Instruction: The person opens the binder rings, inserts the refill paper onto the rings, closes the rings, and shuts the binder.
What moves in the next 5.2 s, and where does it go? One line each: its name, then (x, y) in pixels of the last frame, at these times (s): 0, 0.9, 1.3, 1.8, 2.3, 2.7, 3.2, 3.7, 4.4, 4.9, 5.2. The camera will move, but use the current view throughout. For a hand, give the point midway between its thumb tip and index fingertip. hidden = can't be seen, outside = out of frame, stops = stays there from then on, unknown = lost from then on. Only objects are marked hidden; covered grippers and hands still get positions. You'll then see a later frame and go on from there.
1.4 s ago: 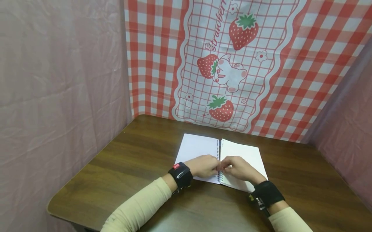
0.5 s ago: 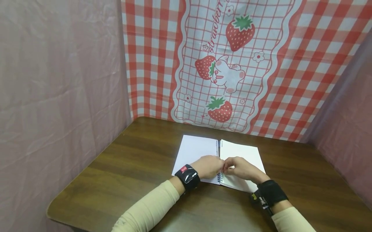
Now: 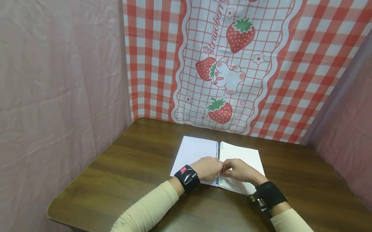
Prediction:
left hand: (222, 170) (221, 164) (218, 168) (221, 163) stops
right hand: (224, 173) (222, 157) (222, 160) (222, 159) (222, 160) (221, 161) (223, 162) (223, 162) (223, 161) (223, 160) (225, 154)

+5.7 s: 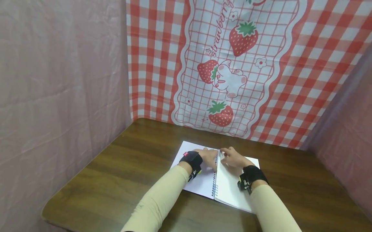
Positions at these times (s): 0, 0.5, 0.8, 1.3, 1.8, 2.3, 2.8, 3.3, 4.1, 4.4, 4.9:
left hand: (221, 162) (220, 159) (220, 159) (220, 159) (220, 160) (220, 170) (223, 183) (222, 190) (217, 190) (210, 187) (189, 172)
right hand: (224, 156) (224, 156) (224, 156) (224, 155) (222, 155) (222, 161) (221, 167) (220, 175) stops

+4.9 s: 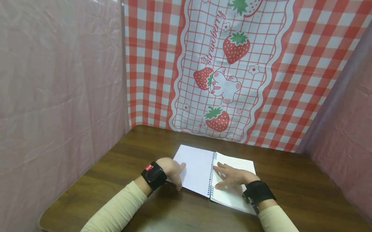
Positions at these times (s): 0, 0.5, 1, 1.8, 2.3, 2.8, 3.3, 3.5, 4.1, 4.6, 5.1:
lavender ring binder with paper: (213, 176) (212, 175) (211, 176) (211, 176) (211, 175) (214, 175) (218, 174) (220, 174) (228, 176) (232, 176) (234, 177)
left hand: (187, 176) (184, 158) (179, 157) (178, 153) (182, 145) (189, 137) (200, 138) (207, 140) (229, 158) (248, 174) (258, 185)

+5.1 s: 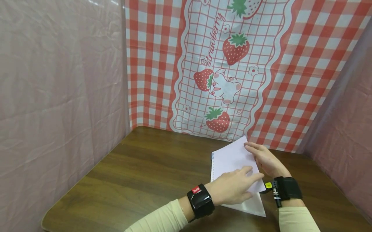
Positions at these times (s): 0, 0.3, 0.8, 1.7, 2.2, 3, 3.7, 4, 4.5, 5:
lavender ring binder with paper: (235, 177) (237, 177) (236, 180) (235, 182) (231, 180) (216, 176) (214, 174) stops
left hand: (259, 185) (244, 189) (225, 188) (224, 190) (217, 189) (202, 181) (202, 178) (202, 178) (211, 185) (210, 185)
right hand: (247, 145) (249, 149) (251, 158) (253, 164) (246, 171) (230, 175) (228, 175) (227, 175) (227, 183) (227, 184)

